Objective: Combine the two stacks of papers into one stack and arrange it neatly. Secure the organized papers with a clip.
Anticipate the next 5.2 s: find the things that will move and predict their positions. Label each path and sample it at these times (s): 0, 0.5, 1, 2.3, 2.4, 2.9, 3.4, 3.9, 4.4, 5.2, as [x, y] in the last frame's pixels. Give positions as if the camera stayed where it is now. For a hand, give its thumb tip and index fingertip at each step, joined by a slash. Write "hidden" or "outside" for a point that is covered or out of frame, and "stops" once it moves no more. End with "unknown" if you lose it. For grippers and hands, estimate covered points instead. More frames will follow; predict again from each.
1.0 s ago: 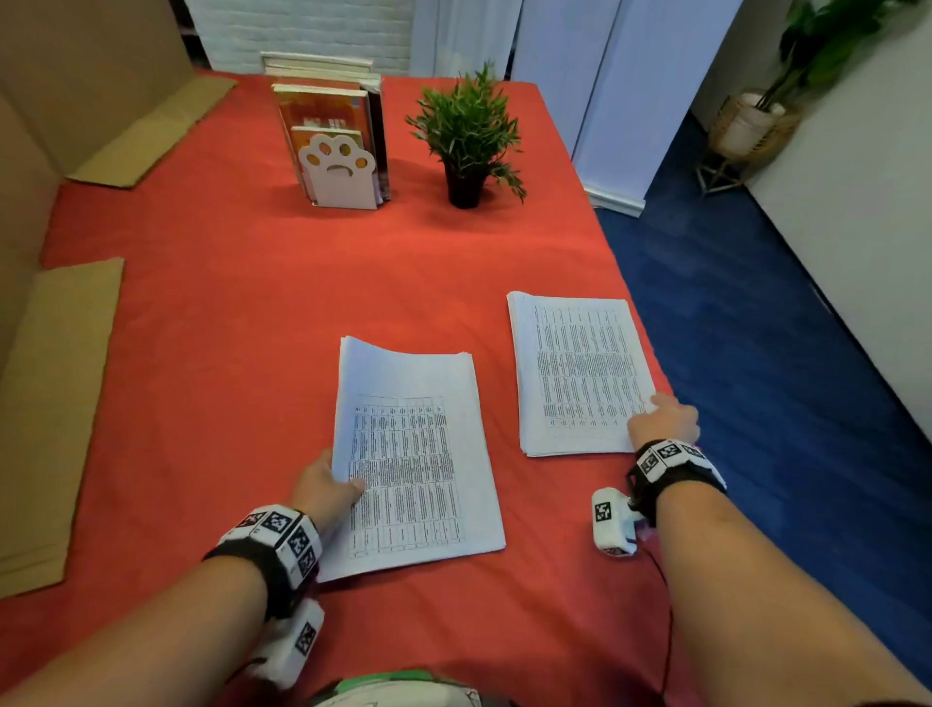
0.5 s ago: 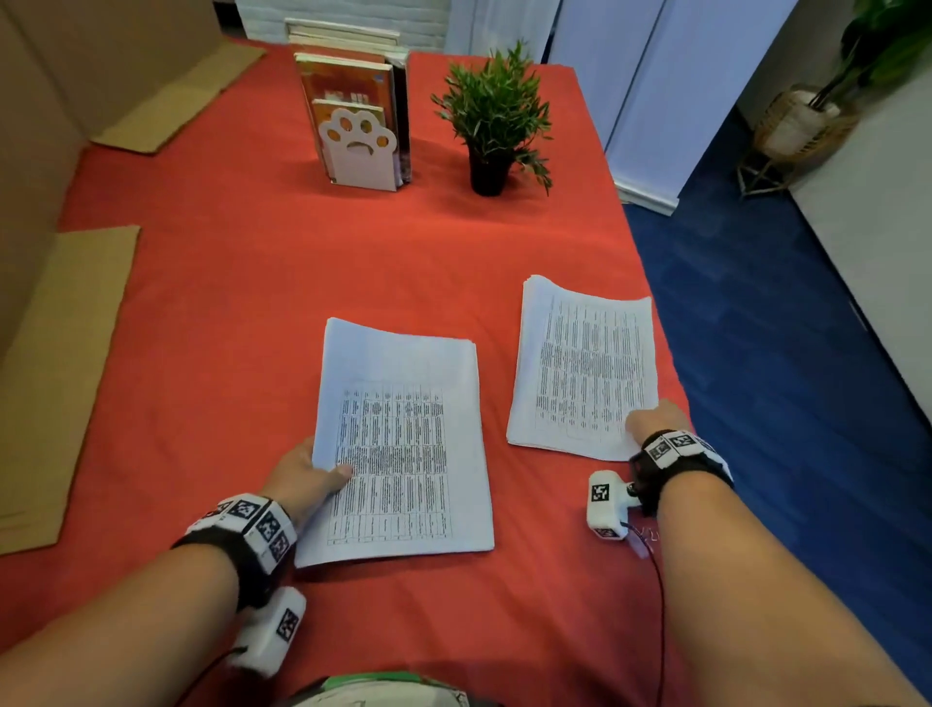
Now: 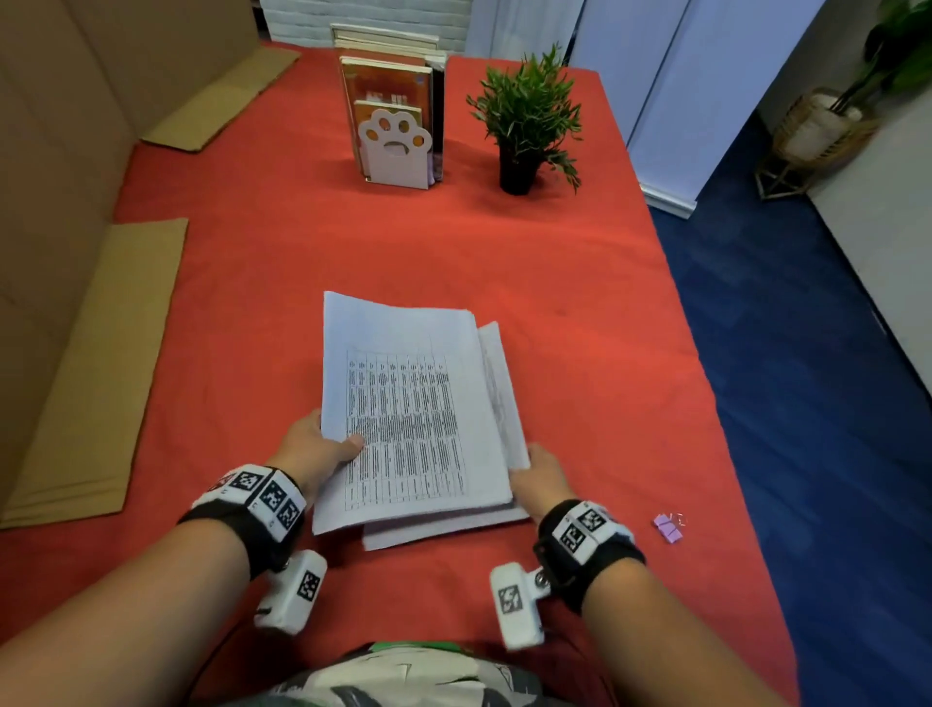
stack of printed papers: [411, 413] [423, 444] [417, 444] [414, 387] [414, 385] [429, 387] [413, 490] [413, 488] [406, 497] [407, 499]
purple binder clip: [668, 528] [668, 528] [668, 528] [668, 528] [668, 528] [668, 528] [579, 490] [481, 449] [412, 454] [416, 436]
left hand: [363, 442]/[357, 420] [384, 460]/[369, 440] [344, 435]/[348, 407] [364, 369]/[308, 330] [360, 371]/[313, 331] [374, 389]/[357, 350] [363, 470]/[353, 443] [363, 470]/[351, 445] [360, 473]/[348, 451] [379, 393]/[381, 387]
right hand: [495, 471]/[500, 458] [516, 481]/[490, 463] [492, 466]/[481, 444] [466, 410]/[475, 375] [461, 404]/[469, 372] [486, 381]/[490, 373] [675, 521]/[679, 506] [502, 441]/[492, 446] [420, 448]/[423, 451] [424, 430]/[425, 434]

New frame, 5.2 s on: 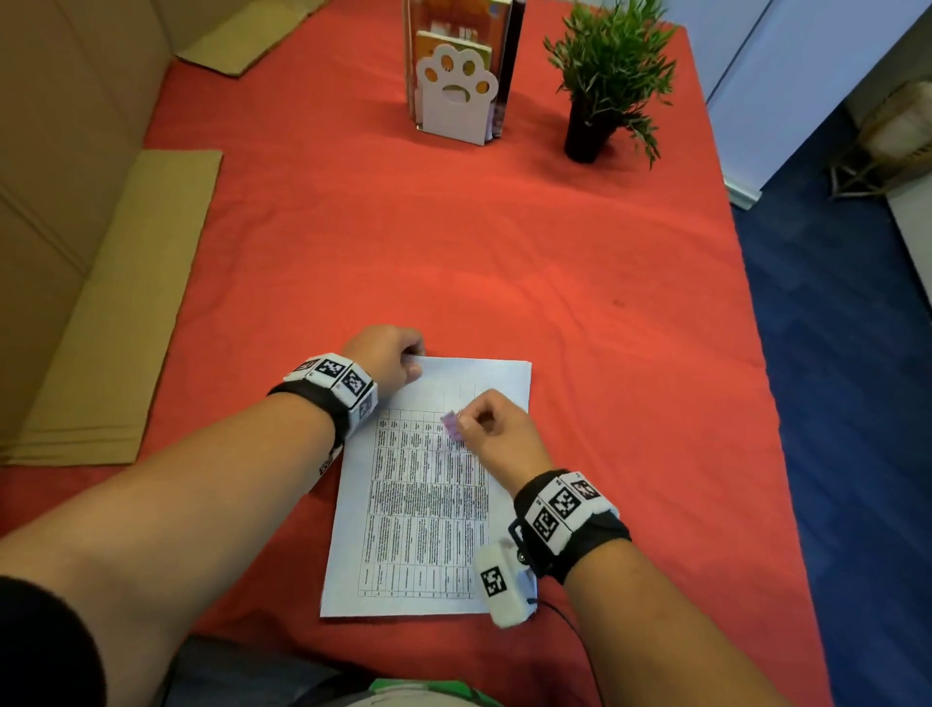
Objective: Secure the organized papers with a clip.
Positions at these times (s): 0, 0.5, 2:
stack of printed papers: [433, 488] [427, 490] [463, 343]
purple binder clip: [453, 426] [431, 352] [408, 233]
left hand: [414, 371]/[417, 364] [414, 372]/[414, 364] [375, 305]/[358, 260]
right hand: [461, 419]/[463, 425] [441, 353]/[447, 351] [569, 397]/[557, 394]

